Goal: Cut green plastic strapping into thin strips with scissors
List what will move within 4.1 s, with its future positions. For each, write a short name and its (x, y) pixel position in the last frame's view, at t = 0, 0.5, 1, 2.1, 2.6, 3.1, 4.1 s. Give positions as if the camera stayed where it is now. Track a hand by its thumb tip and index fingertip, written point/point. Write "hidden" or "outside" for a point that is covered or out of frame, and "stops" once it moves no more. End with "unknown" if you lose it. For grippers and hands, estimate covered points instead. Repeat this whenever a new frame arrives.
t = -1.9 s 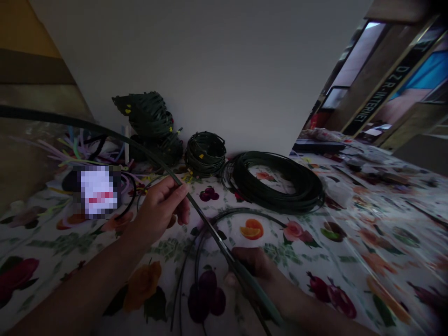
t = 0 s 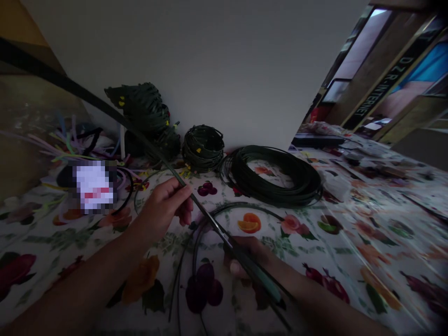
left hand: (197, 187)/(189, 196) (184, 177)/(181, 190) (187, 177)/(184, 187) (185, 177)/(178, 191) (187, 176)/(179, 192) (187, 175)/(181, 191) (178, 172)/(173, 182)

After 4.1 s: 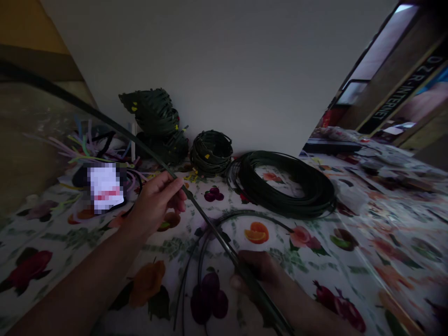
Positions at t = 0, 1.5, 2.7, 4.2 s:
long green plastic strap: (176, 179) (183, 183) (188, 188) (184, 185)
left hand: (188, 181)/(182, 190) (196, 187)/(190, 197) (203, 192)/(196, 201) (194, 187)/(189, 196)

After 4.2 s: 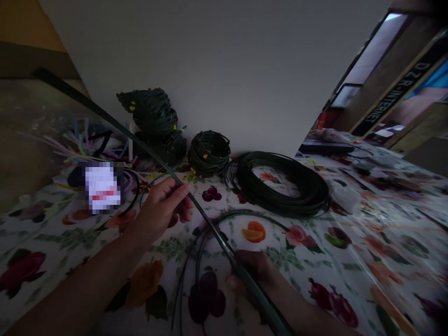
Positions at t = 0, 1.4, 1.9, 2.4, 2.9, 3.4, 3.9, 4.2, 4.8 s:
long green plastic strap: (182, 184) (186, 188) (188, 191) (189, 195) (185, 192) (185, 192) (219, 224) (215, 218) (196, 203)
green-handled scissors: (239, 267) (239, 268) (240, 267) (240, 264) (240, 261) (241, 266) (278, 313) (267, 298) (236, 268)
left hand: (192, 186)/(187, 196) (198, 189)/(191, 200) (198, 190)/(192, 202) (190, 182)/(186, 189) (187, 181)/(181, 190) (185, 180)/(180, 188) (215, 208)/(209, 212) (205, 196)/(201, 201) (195, 187)/(190, 200)
right hand: (223, 285)/(242, 289) (223, 282)/(243, 281) (226, 281)/(239, 282) (225, 277)/(241, 280) (228, 274)/(243, 278) (229, 279)/(248, 284) (266, 327)/(273, 334) (247, 305)/(261, 311) (219, 281)/(233, 286)

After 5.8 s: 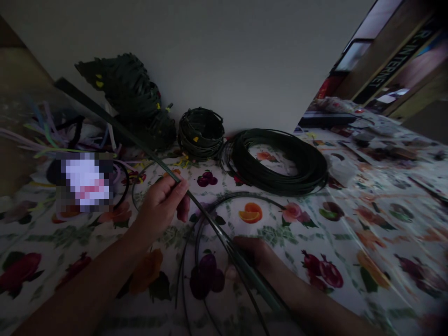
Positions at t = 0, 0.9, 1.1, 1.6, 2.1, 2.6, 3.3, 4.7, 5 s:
long green plastic strap: (195, 200) (197, 203) (199, 204) (200, 206) (197, 204) (198, 206) (201, 209) stops

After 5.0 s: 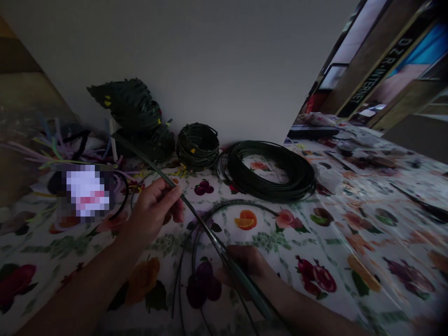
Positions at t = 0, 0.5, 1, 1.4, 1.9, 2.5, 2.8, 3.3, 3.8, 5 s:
long green plastic strap: (197, 216) (199, 217) (199, 217) (197, 218) (197, 218) (197, 221) (198, 221) (200, 224) (201, 222) (197, 219)
left hand: (184, 188)/(178, 196) (189, 190)/(182, 197) (190, 190)/(182, 198) (178, 183)/(172, 193) (178, 183)/(171, 192) (179, 183)/(172, 191) (181, 186)/(174, 194) (181, 186)/(174, 194) (188, 190)/(180, 198) (176, 182)/(170, 192)

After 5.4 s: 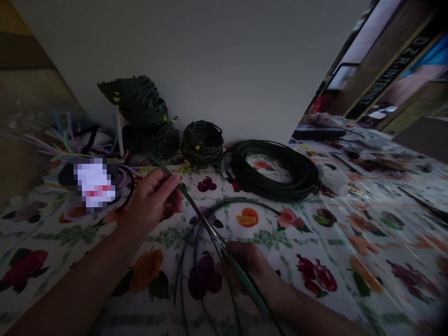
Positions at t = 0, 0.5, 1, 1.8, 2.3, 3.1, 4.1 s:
left hand: (181, 176)/(175, 185) (182, 177)/(176, 185) (187, 181)/(181, 191) (179, 175)/(173, 185) (186, 179)/(180, 190) (194, 185)/(187, 193) (190, 182)/(182, 192)

